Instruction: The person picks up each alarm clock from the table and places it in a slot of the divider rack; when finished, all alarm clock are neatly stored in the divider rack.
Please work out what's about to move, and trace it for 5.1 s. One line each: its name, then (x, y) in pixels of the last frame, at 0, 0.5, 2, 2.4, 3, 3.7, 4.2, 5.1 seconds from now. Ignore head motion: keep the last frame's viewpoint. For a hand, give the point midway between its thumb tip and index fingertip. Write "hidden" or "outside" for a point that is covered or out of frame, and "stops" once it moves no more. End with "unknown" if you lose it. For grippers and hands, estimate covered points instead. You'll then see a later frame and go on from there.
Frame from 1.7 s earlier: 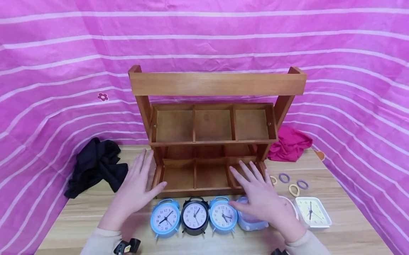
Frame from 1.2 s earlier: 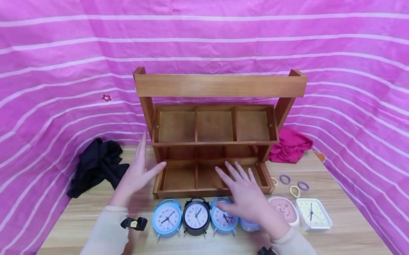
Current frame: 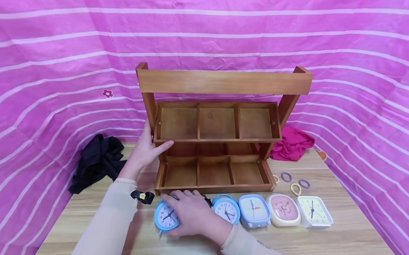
round blue alarm clock: (168, 215) (167, 215) (176, 171) (177, 170) (179, 173) (180, 175) stops
right hand: (160, 216) (161, 219) (171, 174) (172, 172) (175, 174) (175, 176) (176, 171) (185, 212)

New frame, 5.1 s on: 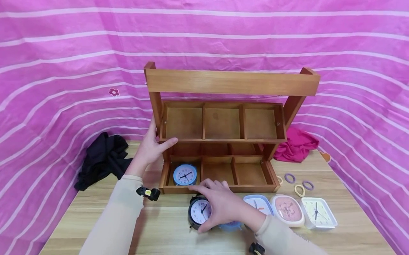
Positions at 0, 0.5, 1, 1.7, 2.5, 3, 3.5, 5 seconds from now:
round black alarm clock: (201, 212) (201, 212) (201, 212) (203, 209) (212, 183) (219, 169) (219, 170) (219, 174)
right hand: (190, 211) (195, 215) (195, 215) (196, 213) (206, 185) (213, 171) (213, 172) (214, 176)

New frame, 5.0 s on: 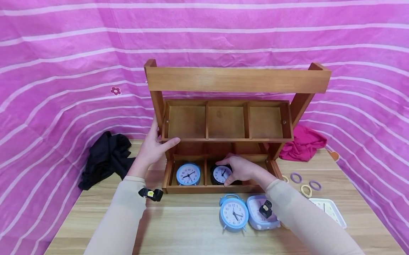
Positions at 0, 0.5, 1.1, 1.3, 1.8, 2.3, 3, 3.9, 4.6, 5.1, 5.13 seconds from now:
round blue alarm clock: (234, 214) (234, 214) (234, 214) (234, 214) (232, 215) (232, 216) (231, 215) (245, 192) (258, 170) stops
right hand: (218, 176) (217, 174) (222, 180) (224, 191) (223, 214) (226, 218) (225, 217) (237, 194) (251, 173) stops

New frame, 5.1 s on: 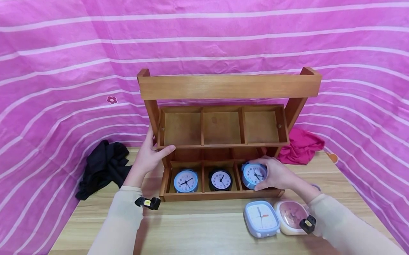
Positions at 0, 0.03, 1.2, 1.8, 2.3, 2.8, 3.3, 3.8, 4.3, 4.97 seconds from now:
round blue alarm clock: (254, 174) (254, 174) (253, 175) (253, 178) (252, 183) stops
square pale blue alarm clock: (262, 217) (262, 217) (262, 217) (262, 217) (262, 217) (262, 217) (259, 220) (259, 220) (259, 220) (253, 212)
right hand: (250, 177) (250, 177) (250, 179) (250, 180) (251, 176) (248, 196) (253, 220) (253, 224) (252, 223) (245, 216)

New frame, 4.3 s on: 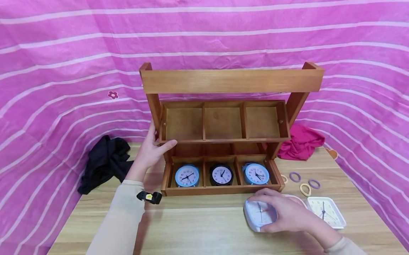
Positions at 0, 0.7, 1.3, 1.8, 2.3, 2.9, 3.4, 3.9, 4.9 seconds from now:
square pale blue alarm clock: (261, 213) (255, 205) (232, 161) (206, 143) (185, 123) stops
right hand: (252, 218) (246, 210) (222, 166) (195, 145) (175, 125) (171, 126) (171, 127) (177, 133) (242, 192)

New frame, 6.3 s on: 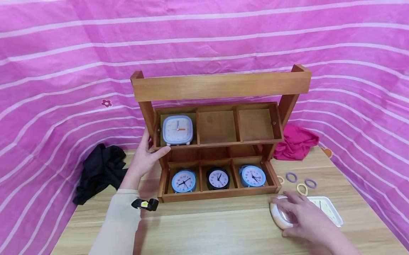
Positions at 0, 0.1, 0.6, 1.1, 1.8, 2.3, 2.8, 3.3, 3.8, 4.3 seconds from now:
pink and cream alarm clock: (284, 212) (284, 212) (282, 208) (265, 166) (221, 126) stops
right hand: (275, 219) (275, 219) (271, 214) (255, 172) (211, 133) (204, 131) (206, 130) (220, 135) (249, 152) (294, 189)

